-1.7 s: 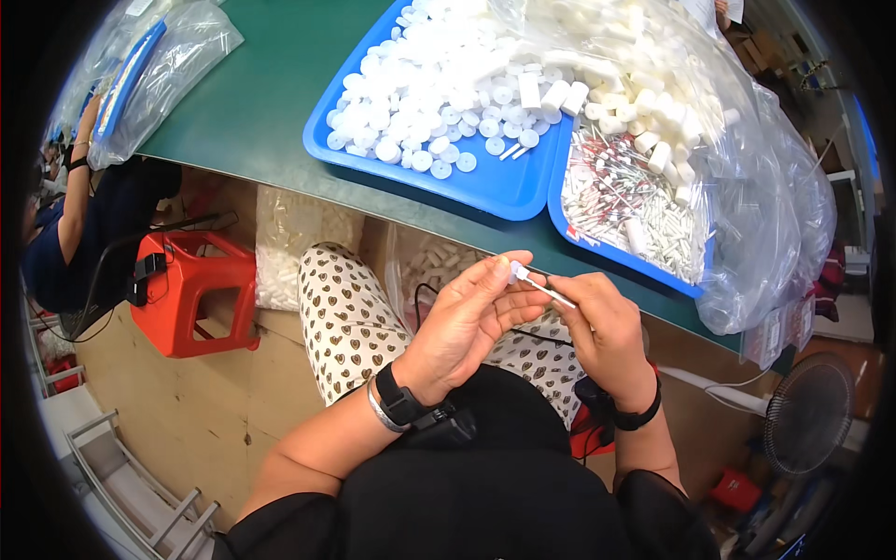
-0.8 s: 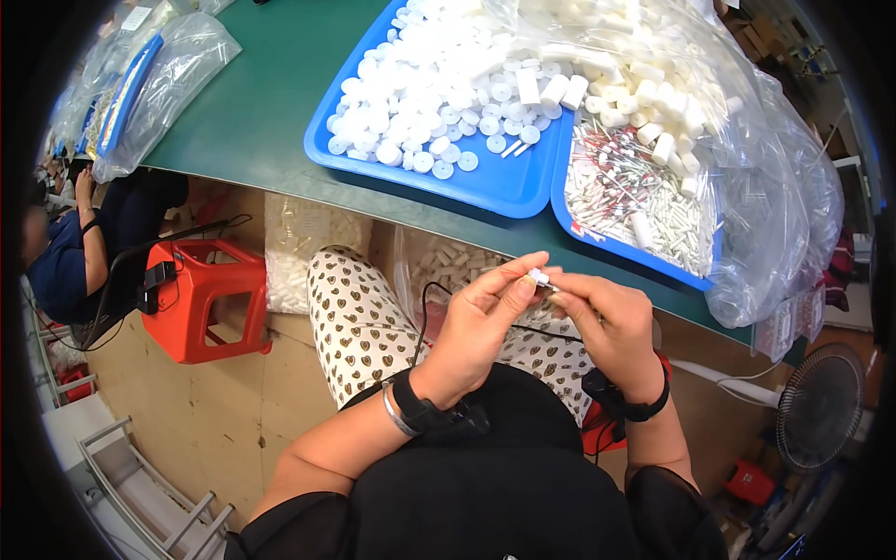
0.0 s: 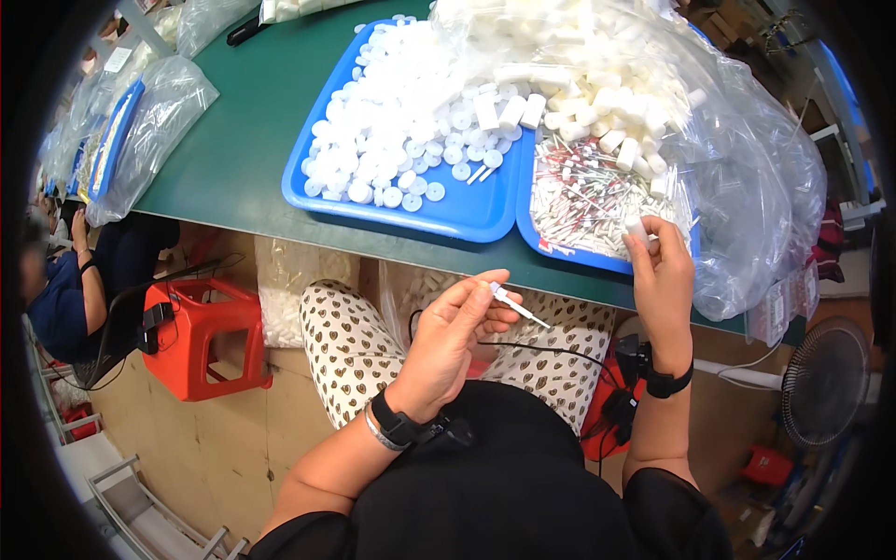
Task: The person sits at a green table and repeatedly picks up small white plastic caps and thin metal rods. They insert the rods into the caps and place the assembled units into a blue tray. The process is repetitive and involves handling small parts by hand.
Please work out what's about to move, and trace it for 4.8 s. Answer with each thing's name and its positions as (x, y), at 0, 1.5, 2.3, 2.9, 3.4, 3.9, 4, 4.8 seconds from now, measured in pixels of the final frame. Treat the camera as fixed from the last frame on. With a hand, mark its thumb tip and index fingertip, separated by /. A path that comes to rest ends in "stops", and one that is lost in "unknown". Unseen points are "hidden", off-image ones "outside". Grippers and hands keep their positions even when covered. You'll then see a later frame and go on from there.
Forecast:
round translucent cap: (494, 288) (503, 318) (471, 308) (493, 330) hidden hidden hidden hidden
thin wire rod with white collar: (515, 307) (547, 352) (525, 304) hidden hidden hidden hidden hidden
white plastic cylinder: (636, 230) (532, 336) (499, 305) (508, 330) (510, 330) (498, 324) (497, 324) (478, 327)
left hand: (480, 284)/(505, 274) (523, 317)/(530, 311) (501, 302)/(506, 293) (523, 335)/(533, 287) (494, 308)/(528, 288) (470, 298)/(514, 285) (468, 299)/(514, 286) (464, 296)/(508, 291)
right hand: (627, 236)/(640, 224) (661, 184)/(676, 174) (534, 328)/(533, 296) (515, 336)/(510, 317) (510, 338)/(511, 318) (497, 332)/(500, 313) (493, 332)/(497, 314) (487, 319)/(472, 319)

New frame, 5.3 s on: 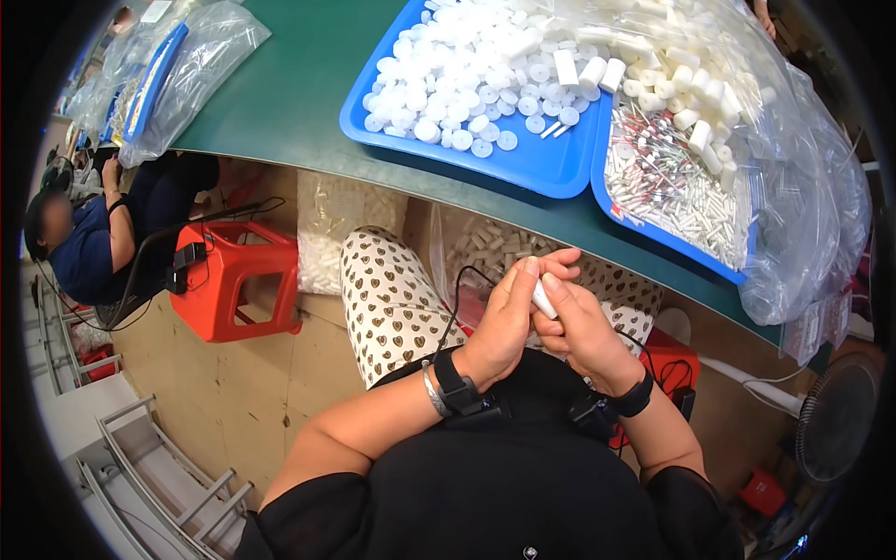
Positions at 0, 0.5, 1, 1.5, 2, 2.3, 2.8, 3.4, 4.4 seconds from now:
round translucent cap: hidden hidden hidden hidden (576, 220) (560, 245) (556, 249) (562, 252) (581, 269)
thin wire rod with white collar: hidden hidden hidden hidden (614, 248) (595, 266) (592, 265) (592, 275) (589, 275)
left hand: (527, 257)/(568, 273) (502, 268)/(503, 262) (544, 150)/(548, 129) (562, 132)/(570, 117) (561, 198)/(587, 199) (536, 222)/(568, 242) (536, 229)/(564, 245) (550, 241)/(567, 248) (568, 263)/(586, 264)
right hand: (551, 275)/(525, 305) (533, 308)/(544, 282) (665, 208)/(668, 204) (674, 217)/(683, 204) (630, 266)/(638, 258) (609, 285)/(617, 280) (613, 283)/(618, 281) (612, 288)/(618, 284) (593, 283)/(592, 275)

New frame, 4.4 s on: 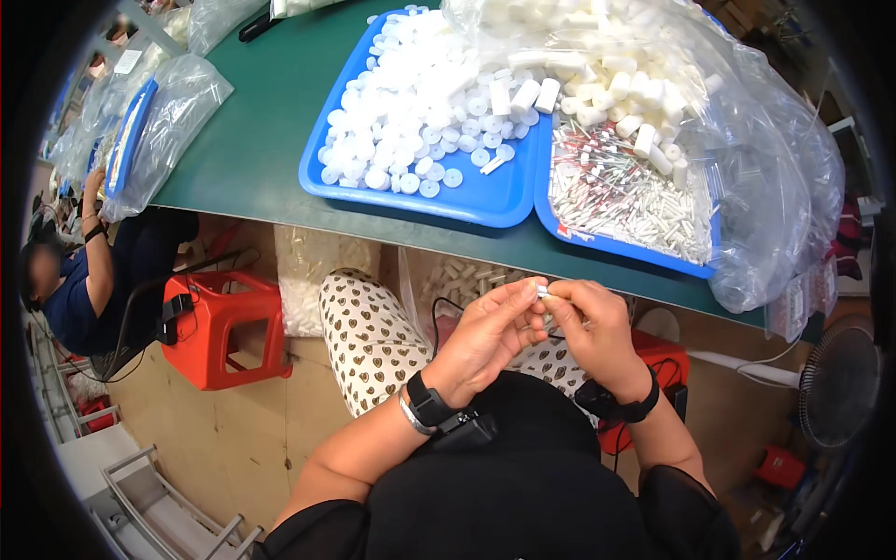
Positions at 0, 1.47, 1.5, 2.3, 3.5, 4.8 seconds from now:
round translucent cap: (539, 290) (489, 275) (491, 274) (520, 255) (526, 270) (543, 300)
thin wire rod with white collar: (547, 294) (511, 296) (515, 296) (551, 265) (548, 297) (574, 340)
small white sleeve: hidden hidden hidden (581, 272) (549, 299) hidden
white plastic cylinder: hidden hidden hidden hidden (656, 199) (552, 323)
left hand: (525, 285)/(544, 284) (471, 264)/(499, 270) (474, 263)/(502, 269) (509, 248)/(528, 243) (516, 268)/(540, 254) (533, 296)/(547, 286)
right hand: (551, 302)/(550, 294) (651, 214)/(654, 212) (657, 218)/(660, 216) (590, 276)/(597, 269) (656, 218)/(654, 193) (561, 315)/(557, 307)

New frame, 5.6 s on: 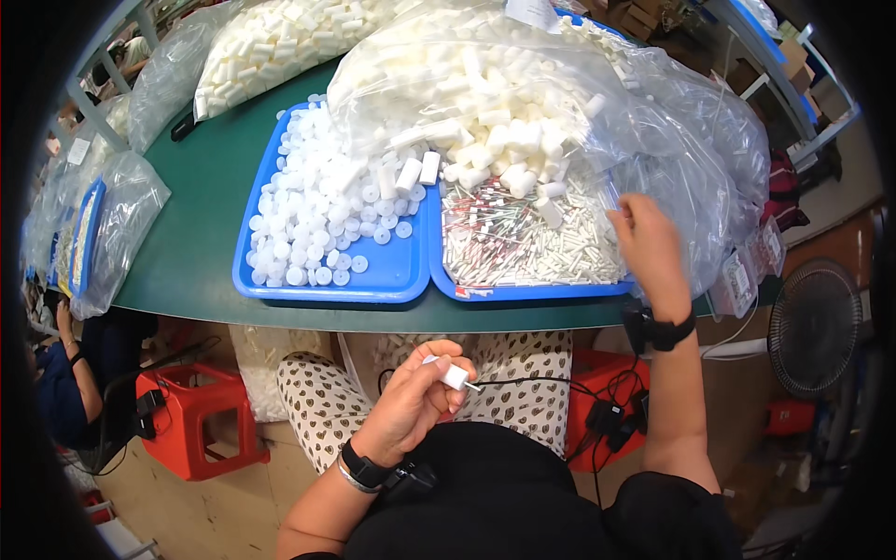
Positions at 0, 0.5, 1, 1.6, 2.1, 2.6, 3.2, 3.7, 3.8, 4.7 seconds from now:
round translucent cap: (430, 363) (433, 363) (417, 352) (431, 382) (431, 373) (424, 369) (425, 364) (424, 369) hidden hidden
thin wire rod with white collar: (472, 386) (481, 378) (470, 354) hidden hidden hidden hidden hidden hidden hidden
white plastic cylinder: (454, 375) (460, 371) (447, 352) (447, 377) (446, 371) (439, 372) (440, 370) (437, 379) (438, 382) hidden
clear plastic tube: hidden (610, 202) (482, 353) hidden hidden hidden hidden (460, 395) (458, 396) hidden
left hand: (441, 358)/(456, 351) (445, 357)/(467, 360) (431, 340)/(443, 338) (466, 384)/(471, 341) (424, 356)/(455, 329) (404, 351)/(444, 331) (403, 355)/(446, 336) (398, 347)/(445, 337) (406, 353)/(448, 344) (397, 272)/(393, 251)
right hand: (617, 214)/(623, 207) (608, 207)/(618, 198) (482, 369)/(479, 342) (461, 380)/(444, 369) (449, 379)/(444, 356) (435, 384)/(433, 360) (432, 378)/(430, 365) (441, 359)/(426, 391) (438, 365)/(426, 393) (529, 248)/(528, 234)

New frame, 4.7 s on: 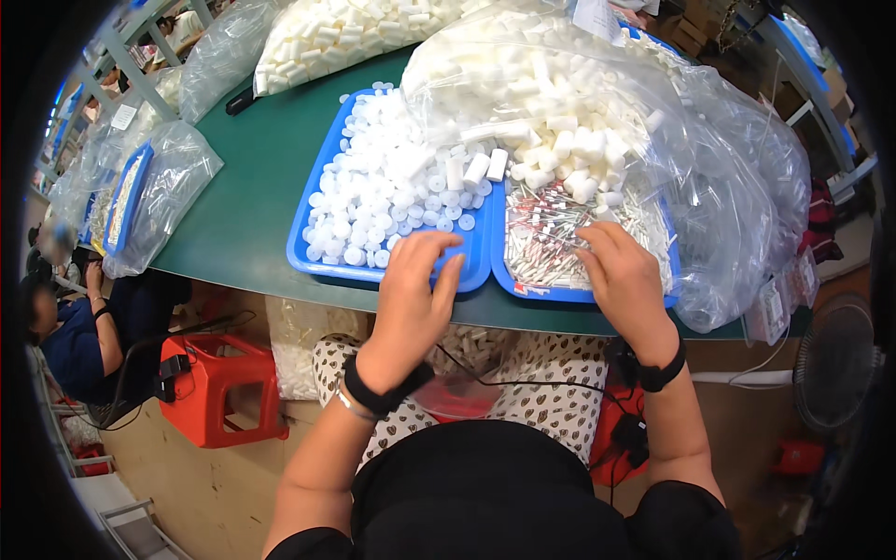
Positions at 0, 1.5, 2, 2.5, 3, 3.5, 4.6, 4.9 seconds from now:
round translucent cap: hidden (473, 340) (483, 341) (499, 350) (505, 352) (486, 339) (462, 327) (478, 334)
left hand: (457, 262)/(455, 242) (459, 331)/(482, 325) (473, 341)/(486, 324) (488, 351)/(508, 344) (494, 352)/(516, 349) (473, 336)/(491, 332) (454, 329)/(467, 317) (472, 338)/(485, 322)
right hand: (585, 253)/(586, 239) (523, 368)/(527, 365) (526, 365)/(530, 363) (512, 363)/(518, 366) (513, 363)/(522, 368) (610, 272)/(614, 270) (542, 354)/(545, 350) (533, 352)/(537, 348)

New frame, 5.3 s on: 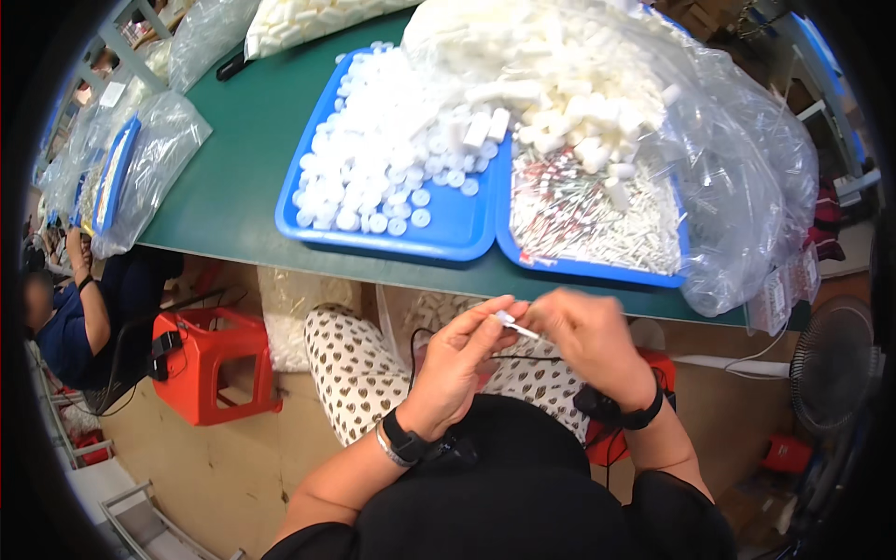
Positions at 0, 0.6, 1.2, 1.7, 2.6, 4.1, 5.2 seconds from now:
round translucent cap: (500, 316) (516, 340) (505, 332) (495, 349) (465, 321) (473, 337) hidden
thin wire rod with white collar: (521, 329) (530, 361) (538, 353) (534, 348) (525, 336) hidden hidden
small white sleeve: (526, 332) (532, 363) hidden hidden hidden hidden hidden
white plastic cylinder: hidden (599, 251) (516, 347) (516, 367) (499, 329) (493, 337) (468, 341)
left hand: (492, 316)/(508, 296) (507, 337)/(528, 326) (496, 334)/(509, 313) (504, 358)/(508, 327) (486, 304)/(503, 312) (475, 318)/(503, 294) (449, 321)/(481, 311)
right hand: (541, 304)/(541, 309) (593, 271)/(605, 256) (520, 357)/(533, 348) (545, 349)/(545, 343) (587, 325)/(586, 300) (486, 347)/(485, 322) (469, 351)/(469, 331)

